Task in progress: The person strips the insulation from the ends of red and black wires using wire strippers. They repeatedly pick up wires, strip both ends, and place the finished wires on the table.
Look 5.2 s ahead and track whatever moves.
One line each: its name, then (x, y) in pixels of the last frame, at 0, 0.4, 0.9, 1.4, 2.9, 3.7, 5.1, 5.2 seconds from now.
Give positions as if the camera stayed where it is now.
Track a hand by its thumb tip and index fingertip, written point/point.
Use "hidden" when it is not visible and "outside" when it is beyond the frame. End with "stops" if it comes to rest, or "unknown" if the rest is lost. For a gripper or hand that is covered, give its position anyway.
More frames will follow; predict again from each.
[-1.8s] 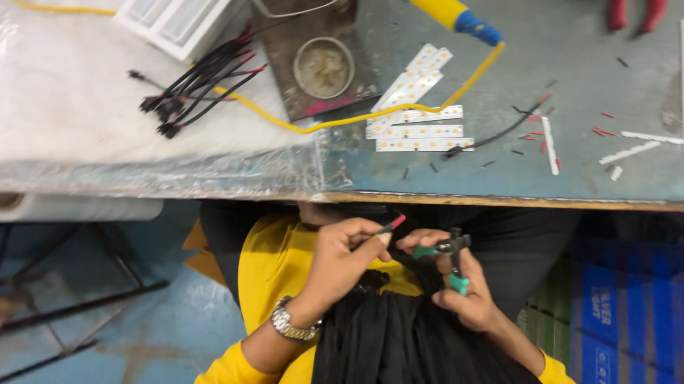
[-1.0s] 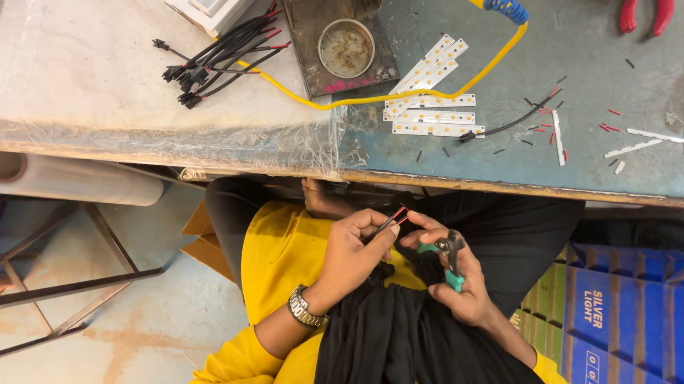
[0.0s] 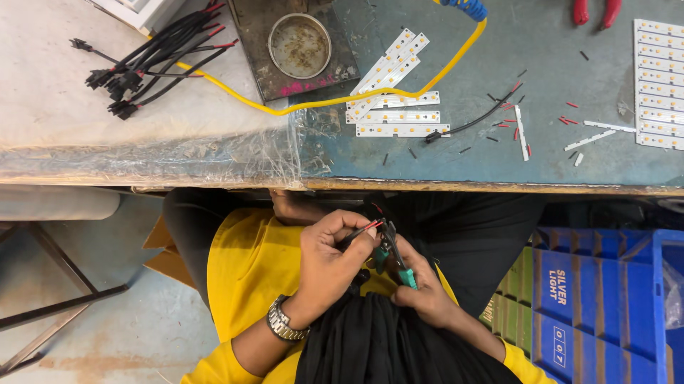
green-handled wire stripper: (393, 252) (395, 253) (399, 255) (397, 254) (429, 261) (401, 262) stops
short black connector cable with red and black wires: (348, 239) (348, 238) (356, 237) (355, 237) (356, 252) (358, 241) stops
left hand: (368, 233)/(370, 228) (372, 230)/(374, 229) (379, 233)/(381, 229) (378, 231)/(379, 229) (369, 242)/(369, 243) (382, 240)/(379, 247) (377, 251)/(379, 256) (377, 251)/(379, 255)
right hand: (399, 297)/(374, 243) (402, 296)/(375, 236) (400, 279)/(384, 240) (396, 286)/(387, 257) (431, 300)/(418, 251) (409, 301)/(379, 250) (411, 294)/(384, 257) (412, 294)/(385, 258)

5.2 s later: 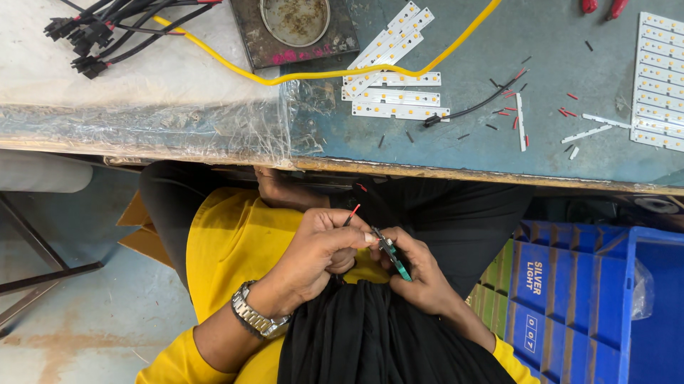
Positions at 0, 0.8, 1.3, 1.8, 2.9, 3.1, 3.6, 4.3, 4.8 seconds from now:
green-handled wire stripper: (390, 253) (390, 253) (507, 252) (448, 238) (443, 254) (446, 252) (431, 238) (399, 237) (398, 244)
short black connector cable with red and black wires: (344, 229) (346, 229) (334, 240) (347, 230) (359, 226) (357, 223) (356, 220) (357, 214) (360, 227)
left hand: (365, 237)/(367, 241) (369, 236)/(369, 240) (358, 239)/(358, 243) (373, 225)/(370, 219) (379, 221)/(377, 217) (377, 216)/(377, 211) (377, 210)/(373, 208) (375, 205)/(374, 199) (386, 217)/(387, 212)
right hand: (397, 281)/(372, 244) (396, 279)/(379, 253) (481, 282)/(490, 243) (435, 286)/(424, 226) (420, 289)/(420, 239) (421, 293)/(418, 241) (417, 288)/(406, 227) (398, 285)/(379, 234) (397, 283)/(380, 235)

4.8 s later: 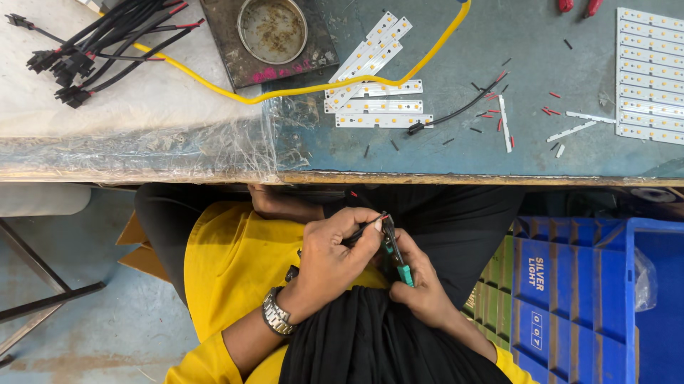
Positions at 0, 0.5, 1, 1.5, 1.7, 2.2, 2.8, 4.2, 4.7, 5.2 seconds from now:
green-handled wire stripper: (394, 250) (395, 251) (397, 252) (412, 275) (510, 259) (403, 263) (400, 257) (410, 263) (564, 62) outside
short black connector cable with red and black wires: (354, 236) (353, 237) (355, 238) (363, 269) (327, 264) (351, 240) (346, 240) hidden (349, 235) (322, 229)
left hand: (379, 225)/(380, 219) (376, 227)/(378, 223) (381, 230)/(384, 226) (386, 253)/(389, 247) (361, 242)/(363, 241) (374, 231)/(375, 228) (374, 238)/(376, 219) (379, 248)/(381, 239) (368, 232)/(365, 215) (322, 226)/(335, 228)
right hand: (395, 288)/(376, 241) (394, 284)/(381, 246) (394, 286)/(387, 255) (407, 300)/(407, 252) (465, 291)/(462, 231) (411, 314)/(378, 262) (410, 305)/(378, 254) (413, 300)/(401, 264) (533, 114)/(562, 27) outside

